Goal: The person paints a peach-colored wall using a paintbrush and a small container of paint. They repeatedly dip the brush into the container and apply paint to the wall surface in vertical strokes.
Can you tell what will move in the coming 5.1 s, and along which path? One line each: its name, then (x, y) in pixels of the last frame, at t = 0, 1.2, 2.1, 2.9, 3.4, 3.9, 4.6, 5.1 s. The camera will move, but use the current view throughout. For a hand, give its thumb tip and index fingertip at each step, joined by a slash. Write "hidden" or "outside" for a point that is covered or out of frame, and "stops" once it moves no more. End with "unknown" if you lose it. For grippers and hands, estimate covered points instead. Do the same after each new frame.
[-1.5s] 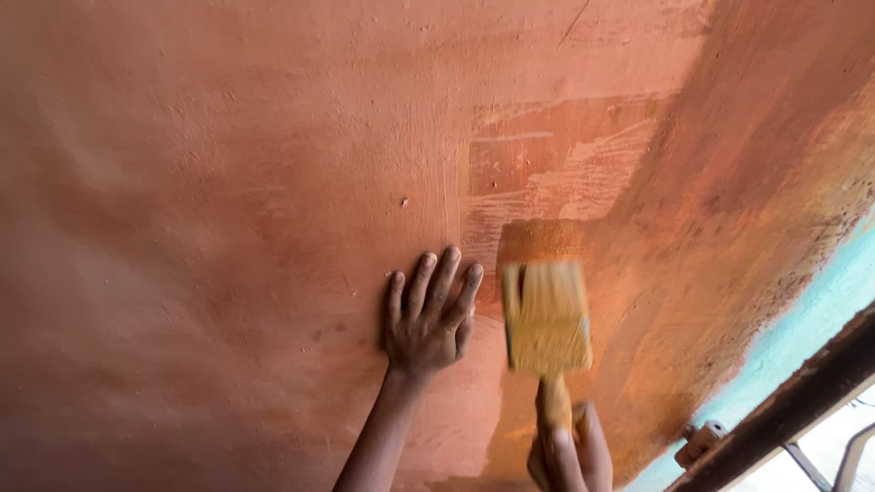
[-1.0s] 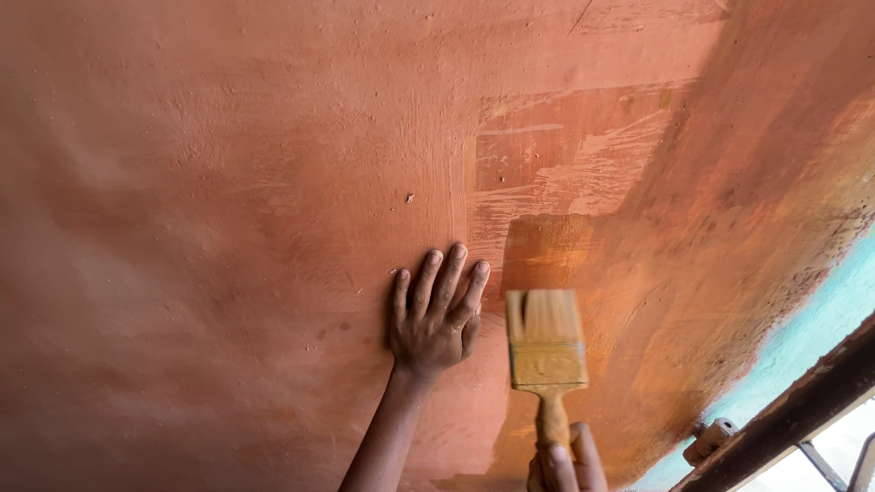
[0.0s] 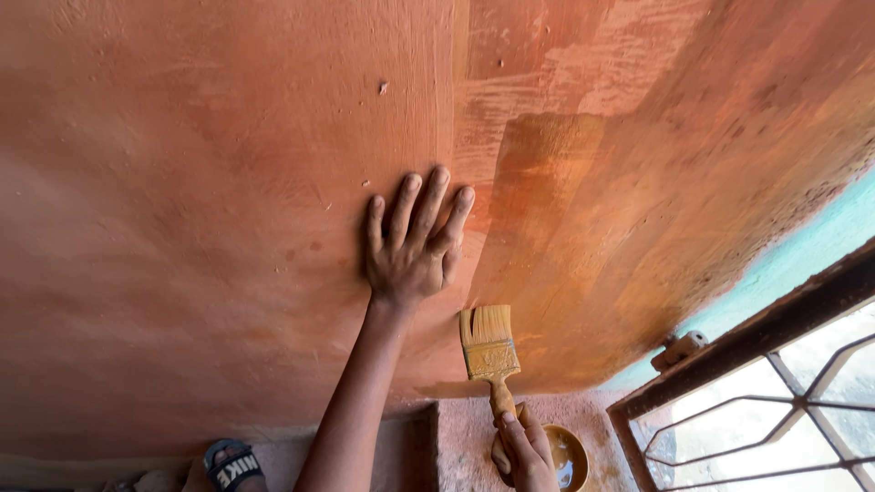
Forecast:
wooden-handled paintbrush: (491, 359) (499, 350) (483, 390) (486, 396) (506, 340) (517, 342) (530, 349) (483, 391)
left hand: (457, 233)/(467, 191) (432, 369)/(449, 326) (428, 385)/(444, 340) (435, 380)/(448, 338) (438, 380)/(445, 340) (441, 374)/(452, 339) (455, 380)/(470, 346) (442, 375)/(456, 341)
right hand: (509, 418)/(497, 415) (506, 403)/(498, 402) (493, 433)/(487, 438) (497, 428)/(492, 432) (519, 405)/(508, 401) (533, 413)/(524, 410) (546, 419)/(537, 413) (500, 429)/(495, 435)

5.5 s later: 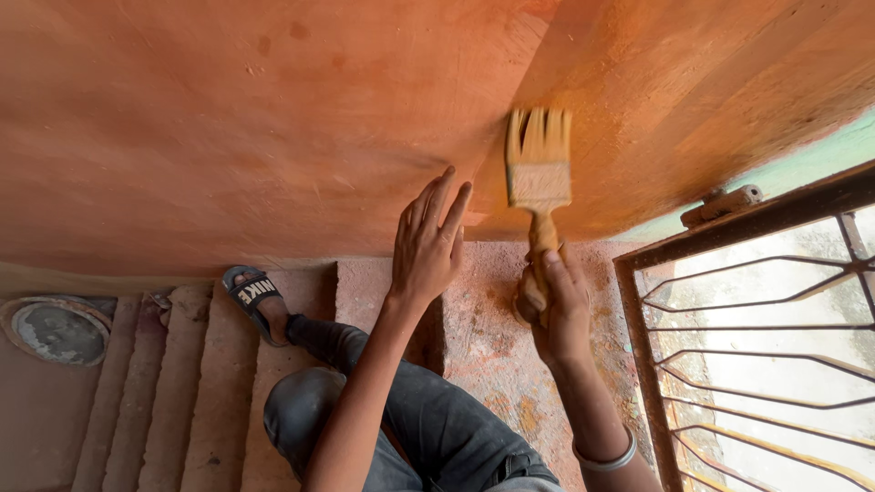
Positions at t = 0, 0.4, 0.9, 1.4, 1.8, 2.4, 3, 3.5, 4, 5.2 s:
wooden-handled paintbrush: (540, 186) (509, 223) (497, 246) (543, 188) (504, 230) (492, 246) (509, 234) (577, 165) (530, 208) (548, 212)
right hand: (549, 259)/(533, 256) (522, 272)/(510, 274) (511, 283)/(503, 284) (549, 261)/(537, 254) (521, 278)/(510, 277) (505, 280)/(500, 287) (521, 279)/(512, 280) (577, 250)/(562, 249) (539, 266)/(526, 264) (549, 267)/(539, 268)

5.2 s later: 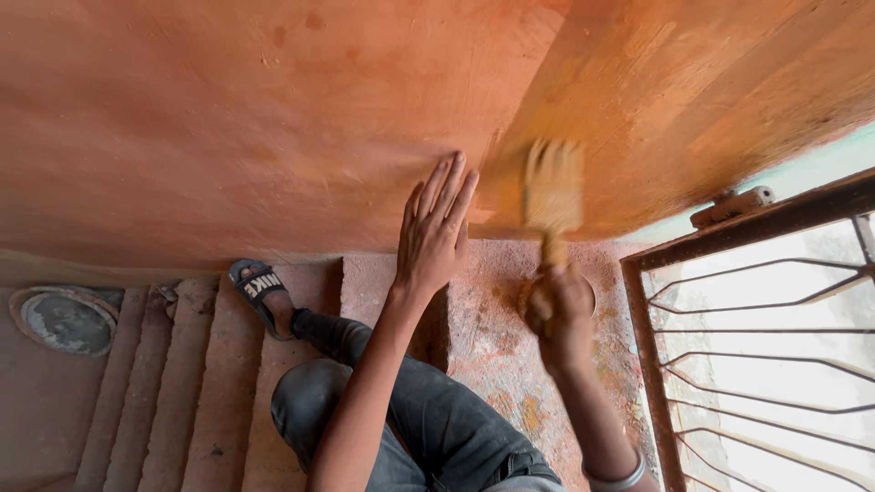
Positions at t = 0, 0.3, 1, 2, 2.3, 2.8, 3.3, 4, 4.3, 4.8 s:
wooden-handled paintbrush: (554, 209) (528, 227) (511, 268) (582, 162) (538, 196) (608, 146) (514, 257) (538, 255) (630, 157) (529, 262)
left hand: (460, 217)/(471, 168) (460, 200)/(469, 143) (484, 192)/(486, 119) (476, 191)/(490, 124) (478, 192)/(484, 123) (473, 187)/(482, 123) (467, 182)/(481, 121) (494, 193)/(507, 131) (491, 195)/(506, 132) (485, 192)/(507, 136)
right hand: (555, 264)/(544, 265) (543, 276)/(534, 282) (529, 271)/(513, 260) (594, 254)/(571, 242) (552, 268)/(533, 248) (614, 248)/(590, 248) (532, 295)/(517, 293) (554, 290)/(546, 296) (643, 253)/(619, 256) (543, 297)/(530, 295)

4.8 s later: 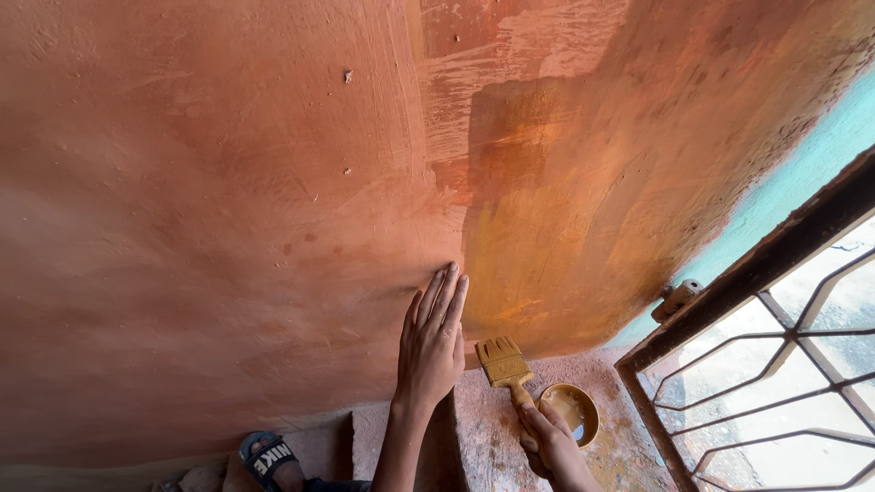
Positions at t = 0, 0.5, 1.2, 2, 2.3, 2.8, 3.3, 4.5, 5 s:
wooden-handled paintbrush: (507, 370) (521, 271) (523, 259) (514, 266) (502, 353) (550, 251) (514, 328) (557, 249) (510, 312)
left hand: (454, 320)/(460, 276) (457, 326)/(455, 278) (448, 318)/(443, 272) (446, 322)/(443, 276) (451, 320)/(449, 272) (456, 323)/(453, 277) stops
right hand: (526, 401)/(515, 401) (548, 335)/(534, 344) (549, 339)/(534, 343) (544, 345)/(529, 348) (519, 391)/(515, 401) (579, 327)/(564, 331) (537, 376)/(527, 382) (575, 326)/(567, 329) (536, 366)/(523, 369)

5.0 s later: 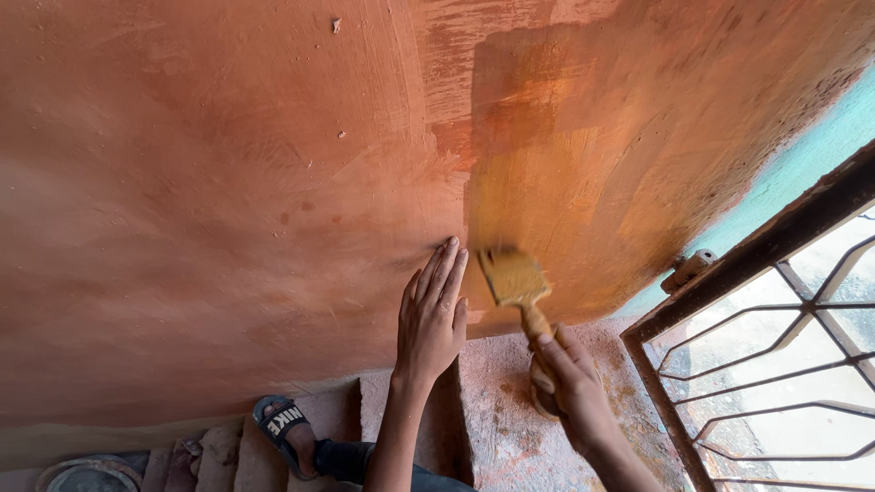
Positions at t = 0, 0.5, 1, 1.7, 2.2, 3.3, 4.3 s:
wooden-handled paintbrush: (518, 284) (510, 300) (552, 235) (520, 270) (511, 324) (531, 311) (585, 258)
left hand: (461, 297)/(460, 248) (463, 299)/(461, 248) (463, 297)/(460, 247) (463, 294)/(460, 245) (466, 292)/(465, 245) (473, 295)/(472, 249) (456, 312)/(458, 266)
right hand: (544, 341)/(531, 343) (527, 349)/(517, 355) (580, 318)/(563, 318) (548, 339)/(536, 341) (529, 366)/(522, 372) (550, 352)/(542, 357) (606, 336)/(592, 337)

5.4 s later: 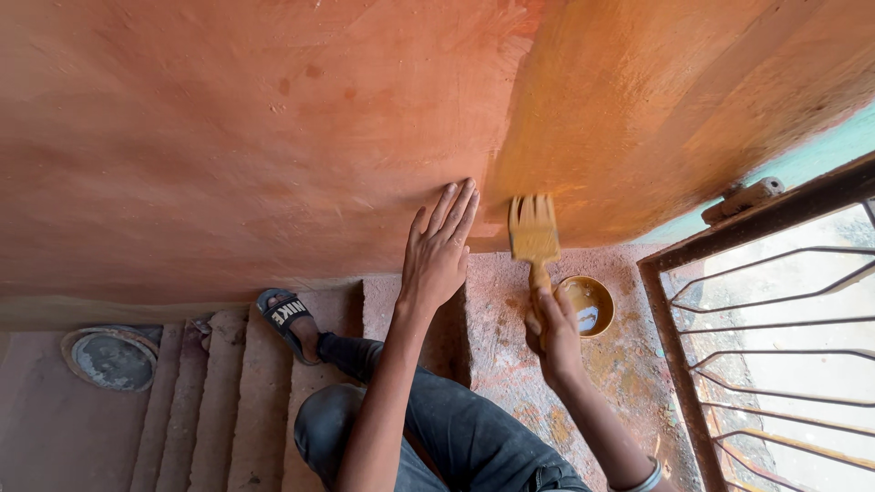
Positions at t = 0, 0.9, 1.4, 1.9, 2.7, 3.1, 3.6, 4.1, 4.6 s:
wooden-handled paintbrush: (535, 243) (514, 266) (547, 209) (566, 195) (617, 310) (599, 305) (581, 308) (585, 297) (586, 298)
left hand: (465, 248)/(474, 192) (449, 246)/(468, 197) (455, 251)/(468, 200) (456, 249)/(470, 198) (549, 308)/(540, 266) (553, 319)/(534, 289) stops
right hand: (543, 290)/(536, 294) (523, 295)/(520, 303) (556, 274)/(547, 275) (583, 271)/(572, 276) (659, 320)/(668, 329) (605, 300)/(602, 290) (581, 298)/(609, 306) (582, 295)/(597, 290) (586, 294)/(607, 292)

